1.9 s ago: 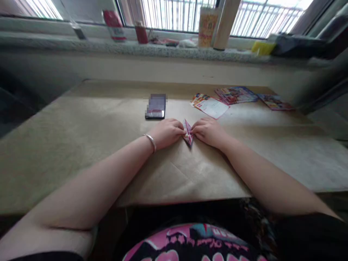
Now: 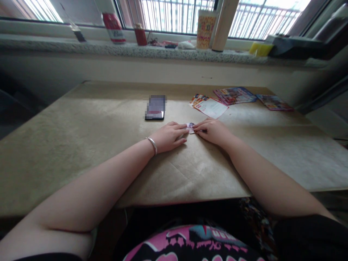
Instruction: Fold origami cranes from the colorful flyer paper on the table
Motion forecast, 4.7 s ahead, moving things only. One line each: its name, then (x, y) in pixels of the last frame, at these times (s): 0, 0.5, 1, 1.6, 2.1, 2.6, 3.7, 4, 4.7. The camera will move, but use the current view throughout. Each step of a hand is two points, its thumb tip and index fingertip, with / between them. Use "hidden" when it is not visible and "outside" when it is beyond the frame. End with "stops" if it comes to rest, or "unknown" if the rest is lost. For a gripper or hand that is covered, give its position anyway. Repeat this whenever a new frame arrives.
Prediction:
left hand: (186, 140)/(190, 133) (184, 137)/(185, 135) (187, 140)/(191, 132) (186, 138)/(189, 132) (185, 135)/(185, 134) (186, 136)/(182, 135) (185, 134)/(181, 136) (186, 134)/(182, 136) (184, 137)/(188, 137)
right hand: (196, 132)/(192, 132) (200, 131)/(196, 131) (208, 129)/(203, 130) (193, 132)/(191, 132) stops

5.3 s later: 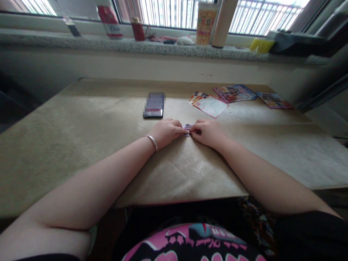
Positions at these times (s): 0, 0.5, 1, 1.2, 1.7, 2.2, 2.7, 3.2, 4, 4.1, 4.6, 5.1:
right hand: (193, 132)/(191, 133) (194, 131)/(193, 131) (193, 130)/(193, 131) (194, 130)/(191, 130) (195, 130)/(191, 131) (195, 131)/(190, 131) (198, 131)/(192, 132) (200, 131)/(194, 132) (201, 131)/(194, 132) (198, 133)/(191, 132) stops

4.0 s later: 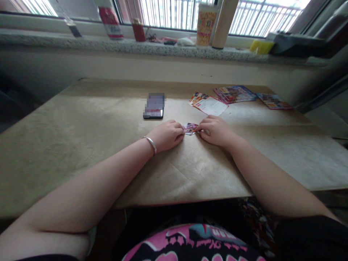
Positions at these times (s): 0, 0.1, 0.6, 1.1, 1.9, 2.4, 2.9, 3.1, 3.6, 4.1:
left hand: (183, 136)/(183, 136) (183, 136)/(183, 136) (185, 139)/(185, 136) (184, 137)/(186, 132) (185, 138)/(188, 135) (187, 137)/(188, 133) (184, 133)/(189, 131) (183, 134)/(186, 134) (184, 134)/(185, 133) (186, 134)/(183, 134)
right hand: (201, 132)/(194, 132) (198, 133)/(192, 133) (199, 132)/(194, 133) (198, 131)/(194, 132) (197, 133)/(193, 135) (195, 136)/(190, 136) (192, 135)/(189, 133) (192, 135)/(189, 133) (189, 135)/(187, 134) (189, 135)/(187, 134)

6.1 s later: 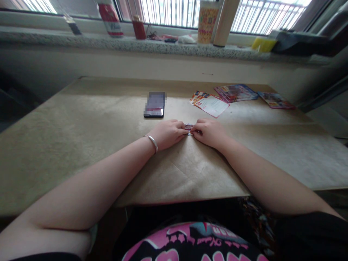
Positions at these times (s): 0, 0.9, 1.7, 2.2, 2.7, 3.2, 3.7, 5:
left hand: (185, 135)/(188, 134) (184, 135)/(183, 136) (181, 135)/(181, 138) (182, 135)/(180, 137) (184, 135)/(185, 135) (183, 134)/(181, 137) (179, 135)/(179, 136) (185, 136)/(184, 130)
right hand: (193, 132)/(192, 133) (195, 132)/(190, 134) (200, 133)/(194, 135) (201, 133)/(195, 134) (201, 134)/(195, 135) (201, 133)/(196, 135) (201, 134)/(196, 135) (192, 135)/(189, 128)

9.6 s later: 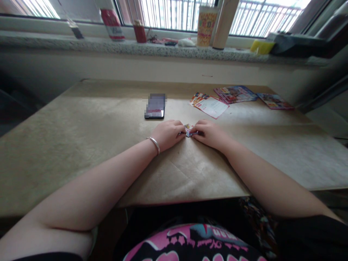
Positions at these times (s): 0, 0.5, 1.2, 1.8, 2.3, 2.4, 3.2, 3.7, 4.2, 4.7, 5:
right hand: (193, 135)/(190, 135) (192, 134)/(191, 136) (190, 131)/(190, 134) (192, 134)/(190, 134) (193, 132)/(190, 134) (192, 132)/(190, 134) (194, 133)/(188, 134) (196, 134)/(191, 135) (198, 134)/(194, 135) (200, 134)/(196, 136) (201, 135)/(196, 136)

